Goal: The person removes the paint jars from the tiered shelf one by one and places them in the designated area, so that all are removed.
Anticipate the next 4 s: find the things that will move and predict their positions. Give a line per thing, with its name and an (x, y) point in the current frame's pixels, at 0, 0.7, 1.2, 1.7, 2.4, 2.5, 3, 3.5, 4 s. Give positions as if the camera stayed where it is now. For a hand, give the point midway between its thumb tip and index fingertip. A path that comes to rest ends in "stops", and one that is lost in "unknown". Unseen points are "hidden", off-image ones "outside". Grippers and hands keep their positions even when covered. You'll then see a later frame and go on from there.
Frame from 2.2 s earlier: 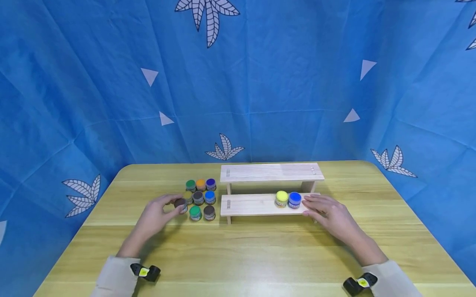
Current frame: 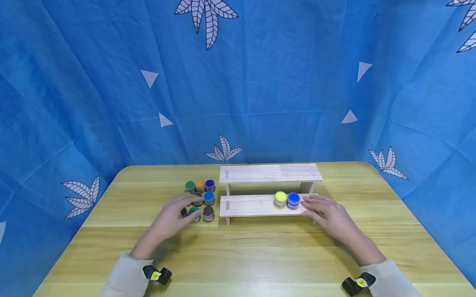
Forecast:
paint jar with yellow lid: (280, 199) (280, 199) (280, 199) (280, 199) (278, 202) (277, 203) (260, 207) (242, 210) (226, 215)
left hand: (206, 204) (251, 200) (273, 196) (283, 194) (282, 200) (281, 202) (265, 205) (248, 208) (231, 213)

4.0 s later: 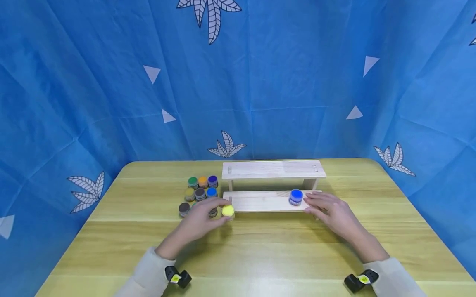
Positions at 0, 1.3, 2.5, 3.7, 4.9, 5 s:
paint jar with yellow lid: (228, 212) (209, 226) hidden (209, 227) stops
left hand: (233, 210) (214, 225) (235, 210) (288, 194) (300, 196) (298, 197)

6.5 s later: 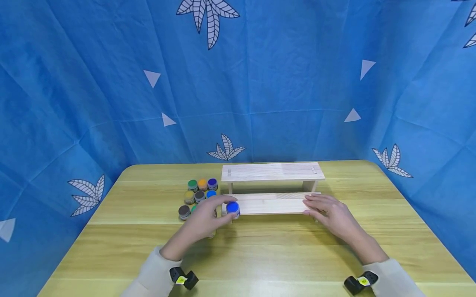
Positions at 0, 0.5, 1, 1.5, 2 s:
paint jar with blue lid: (233, 210) (210, 211) (197, 215) (195, 221) (196, 227)
left hand: (239, 207) (216, 207) (203, 211) (201, 218) (203, 224)

